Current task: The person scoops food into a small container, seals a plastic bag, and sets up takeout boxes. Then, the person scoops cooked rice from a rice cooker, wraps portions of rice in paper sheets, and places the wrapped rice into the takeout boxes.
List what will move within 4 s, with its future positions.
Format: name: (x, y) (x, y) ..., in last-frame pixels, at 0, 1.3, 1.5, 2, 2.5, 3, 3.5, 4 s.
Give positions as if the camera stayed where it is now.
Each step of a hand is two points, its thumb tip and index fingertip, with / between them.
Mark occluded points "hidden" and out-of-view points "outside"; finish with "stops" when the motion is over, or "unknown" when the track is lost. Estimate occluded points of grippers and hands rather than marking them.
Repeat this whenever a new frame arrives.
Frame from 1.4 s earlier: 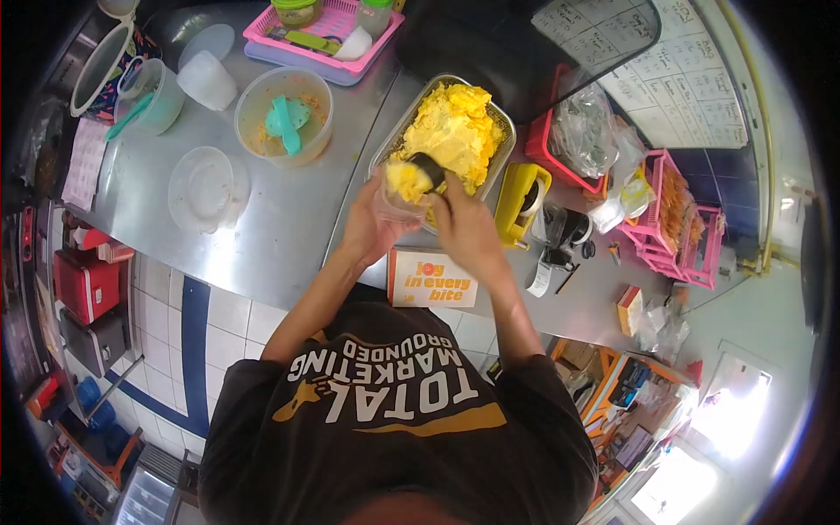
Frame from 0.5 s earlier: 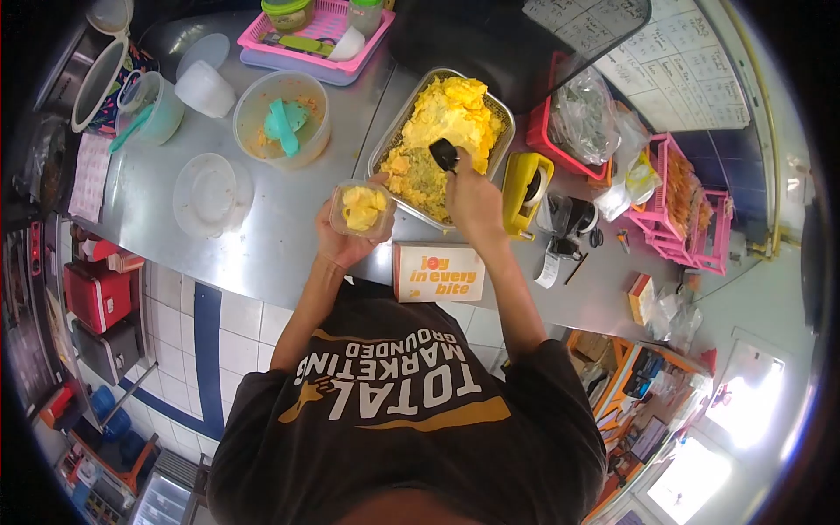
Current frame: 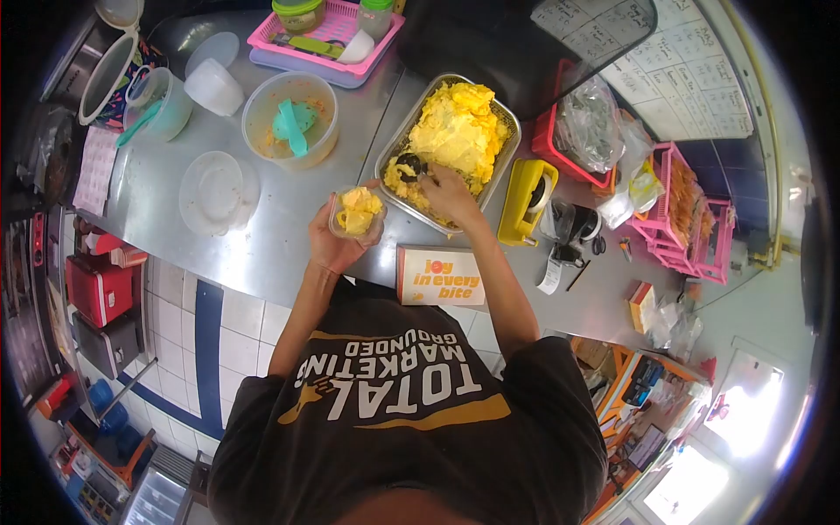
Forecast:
small clear plastic food container: (356, 214) (409, 196) (405, 199) (426, 272) (436, 355) (494, 377) (550, 344) (539, 290)
black scoop: (411, 167) (465, 148) (449, 192) stops
left hand: (330, 190)/(377, 182) (387, 167)/(432, 167) (381, 169)/(433, 172) (388, 227)/(421, 227) (446, 374)/(462, 331) (470, 384)/(520, 353) (556, 335)/(546, 329) (543, 281)/(528, 277)
right hand: (422, 176)/(427, 166) (475, 183)/(488, 147) (454, 215)/(476, 162) (412, 297)/(460, 262) (418, 362)/(460, 346) (512, 370)/(499, 347) (571, 329)/(549, 326) (562, 277)/(557, 281)

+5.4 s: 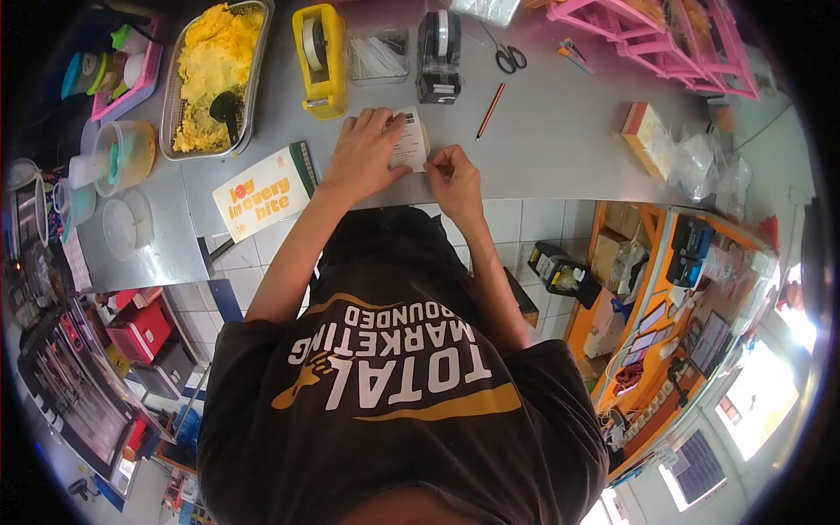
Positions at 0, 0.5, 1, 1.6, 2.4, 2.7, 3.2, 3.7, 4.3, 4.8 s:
small clear plastic food container: (409, 142) (406, 141) (404, 139) (397, 131) (392, 140) (394, 147) (401, 155) (413, 167) (545, 149) (587, 135)
white printed receipt: (409, 140) (413, 140) (411, 138) (400, 128) (393, 137) (397, 147) (405, 154) (416, 171) (548, 149) (588, 134)
left hand: (403, 166)/(402, 119) (402, 166)/(396, 121) (405, 166)/(396, 118) (407, 162)/(387, 121) (396, 177)/(367, 118) (391, 180)/(373, 128) (391, 182)/(388, 136) (391, 185)/(403, 150) (568, 171)/(589, 132) (621, 145)/(632, 106)
right hand: (428, 165)/(438, 162) (451, 102)/(460, 98) (444, 96)/(444, 96) (429, 158)/(430, 155) (425, 129)/(446, 109) (438, 70)/(443, 72) (443, 93)/(446, 95) (422, 143)/(418, 144) (683, 211)/(683, 207) (702, 156)/(705, 158)

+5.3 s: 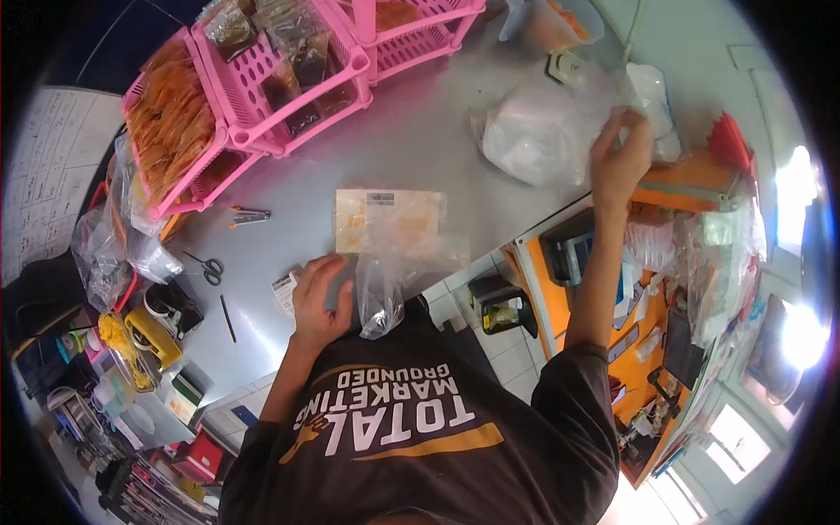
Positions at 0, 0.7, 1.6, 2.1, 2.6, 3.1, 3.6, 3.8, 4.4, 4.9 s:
takeout box wrapped in a clear bag: (388, 223) (388, 223) (388, 223) (388, 223) (388, 223) (388, 223) (386, 224) (431, 251) (718, 395) (711, 406)
clear plastic bag: (577, 118) hidden (524, 464) (517, 438) (473, 407) (407, 346) (385, 349) (405, 365) (501, 376) (538, 399)
left hand: (347, 280)/(344, 263) (479, 482)/(536, 373) (504, 456)/(498, 458) (541, 423)/(528, 431) (498, 409)/(488, 415) (430, 361)/(422, 372) (408, 361)/(398, 373) (418, 364)/(409, 372) (507, 379)/(501, 382) (544, 389)/(540, 391)
right hand: (609, 107)/(618, 112) outside (511, 489)/(534, 479) (530, 441)/(536, 433) (497, 412)/(499, 403) (445, 360)/(446, 358) (388, 241)/(388, 223) (454, 274)/(458, 260) (731, 403)/(727, 407) (702, 403)/(710, 407)

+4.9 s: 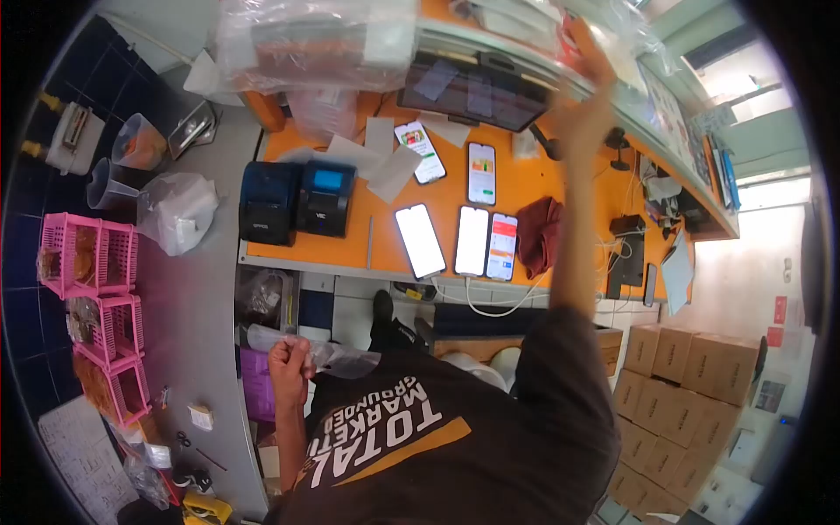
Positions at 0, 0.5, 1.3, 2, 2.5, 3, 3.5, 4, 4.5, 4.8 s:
clear plastic bag: (312, 354) (329, 347) (321, 349) (332, 353) (333, 348) (330, 371) (320, 409) (325, 425) (354, 428) (355, 445)
left hand: (301, 343)/(301, 348) (305, 324)/(305, 335) (299, 322)/(300, 333) (310, 326)/(312, 336) (315, 322)/(318, 332) (309, 363)/(316, 365) (294, 410)/(292, 418) (288, 427)/(285, 434) (319, 425)/(316, 426) (328, 440)/(325, 438)
right hand: (556, 76)/(580, 60) (457, 124)/(463, 89) (419, 136)/(430, 96) (437, 139)/(444, 101) (348, 296)/(357, 268) (325, 362)/(327, 366) (359, 403)/(367, 401) (352, 412)/(365, 415) (390, 424)/(389, 418) (367, 428)/(359, 420)

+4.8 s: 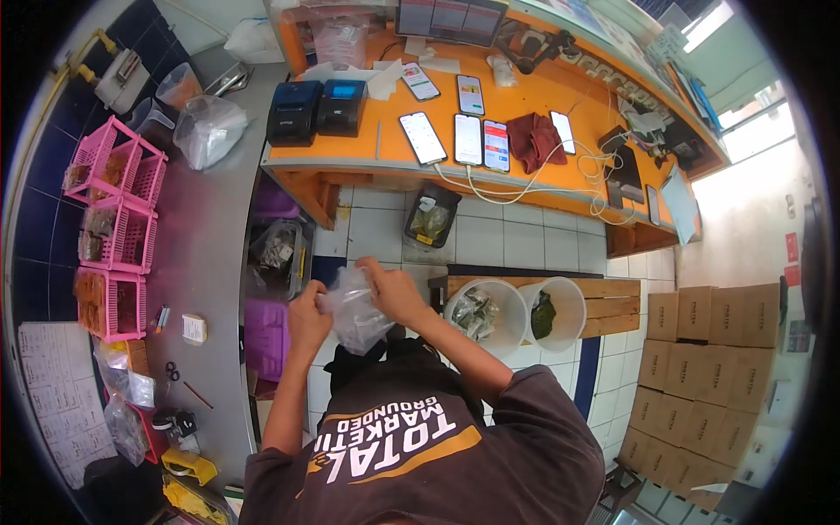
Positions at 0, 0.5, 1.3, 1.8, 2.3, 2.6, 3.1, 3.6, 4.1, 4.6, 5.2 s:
takeout box with orange lettering: hidden hidden hidden hidden hidden (242, 510) (242, 510) (240, 510) (253, 491) (203, 423) (212, 423)
clear plastic bag: (357, 307) (342, 299) (343, 328) (372, 298) (359, 323) (286, 254) (311, 413) (243, 458) (197, 497) (200, 420) (206, 425)
left hand: (326, 302)/(323, 294) (306, 293)/(307, 285) (306, 335)/(304, 322) (292, 307)/(289, 305) (295, 330)/(294, 323) (244, 309)/(242, 292) (296, 441)/(286, 431) (251, 514)/(213, 498) (250, 497)/(221, 463) (180, 429)/(185, 420) (214, 382)/(195, 376)
right hand: (372, 282)/(363, 265) (390, 276)/(395, 260) (370, 290)/(378, 289) (440, 273)/(452, 263) (419, 280)/(419, 276) (379, 290)/(373, 284) (310, 368)/(323, 367) (228, 433)/(233, 430) (200, 489)/(197, 485) (255, 431)/(256, 423) (171, 402)/(166, 395)

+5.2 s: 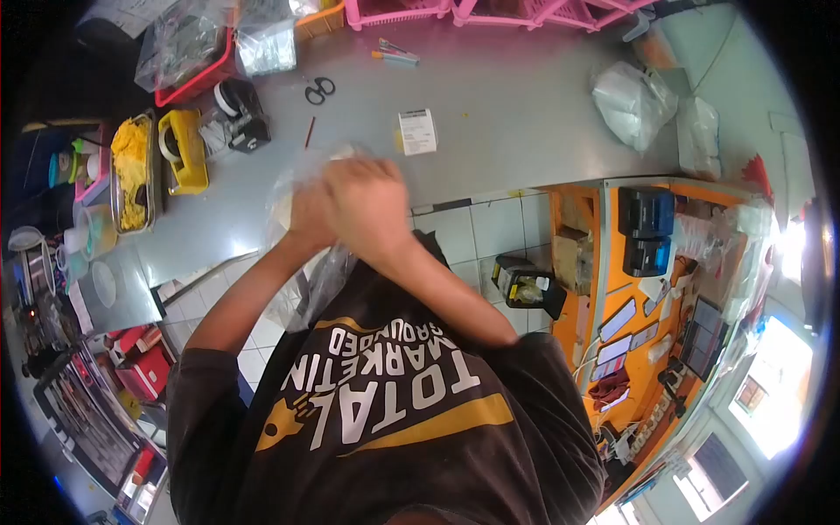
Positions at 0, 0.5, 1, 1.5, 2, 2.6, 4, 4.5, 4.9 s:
small clear plastic food container: (415, 134) (420, 131) (397, 199) hidden hidden hidden hidden hidden hidden
takeout box with orange lettering: (295, 213) (325, 188) stops
clear plastic bag: (312, 243) (348, 190) (323, 180) (308, 168) (250, 160) (262, 183) (269, 170) (317, 161) (326, 176)
small green sauce packet: hidden hidden hidden hidden hidden (278, 184) hidden hidden (291, 160)
left hand: (368, 209)/(356, 166) (410, 132)/(423, 94) (356, 185)/(388, 138) (325, 208)/(332, 155) (262, 178)/(249, 150) (200, 181)/(200, 194) (268, 197)/(267, 170) (311, 199)/(303, 163) (324, 193)/(324, 164)
right hand: (327, 187)/(337, 178) (399, 223)/(415, 220) (432, 127)/(409, 147) outside (174, 34)/(183, 26) (277, 189)/(271, 180) (315, 182)/(304, 173) (320, 181)/(316, 155) (313, 219)/(313, 168)

